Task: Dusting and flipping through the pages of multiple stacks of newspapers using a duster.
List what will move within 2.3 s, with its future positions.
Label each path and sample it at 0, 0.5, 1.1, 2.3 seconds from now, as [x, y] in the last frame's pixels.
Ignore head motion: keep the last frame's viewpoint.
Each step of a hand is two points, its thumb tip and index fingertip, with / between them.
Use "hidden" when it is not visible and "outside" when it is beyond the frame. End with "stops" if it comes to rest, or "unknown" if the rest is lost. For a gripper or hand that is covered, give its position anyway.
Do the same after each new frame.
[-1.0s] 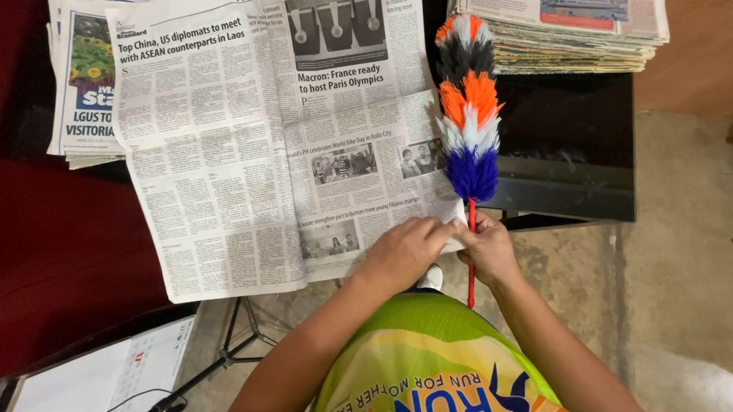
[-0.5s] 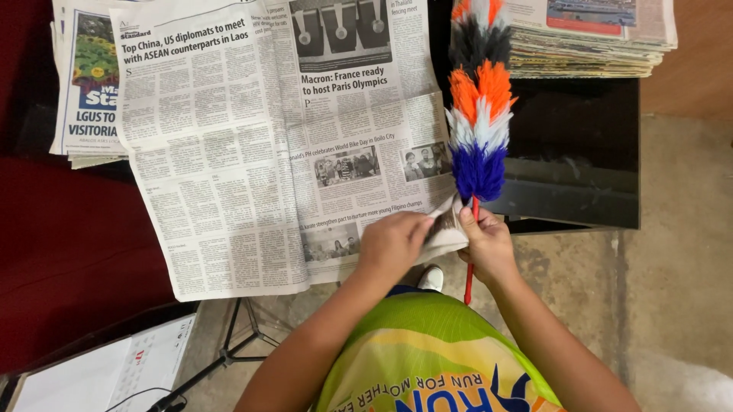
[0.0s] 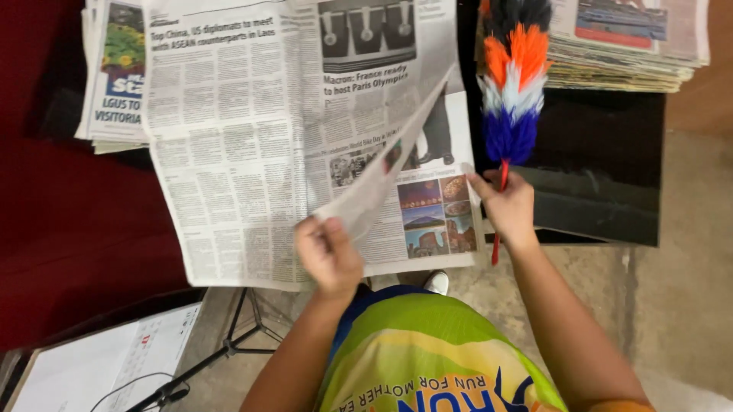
multicolored feather duster with red handle: [511, 105] [479, 89] [479, 87] [367, 75]
open newspaper: [302, 140] [291, 145] [295, 151] [305, 160]
left hand: [331, 222]/[325, 220] [141, 278]/[157, 277] [215, 295]/[248, 276] [286, 275]/[301, 258]
right hand: [470, 179]/[486, 179] [468, 163]/[475, 169] [487, 154]/[484, 164] [423, 133]/[418, 122]

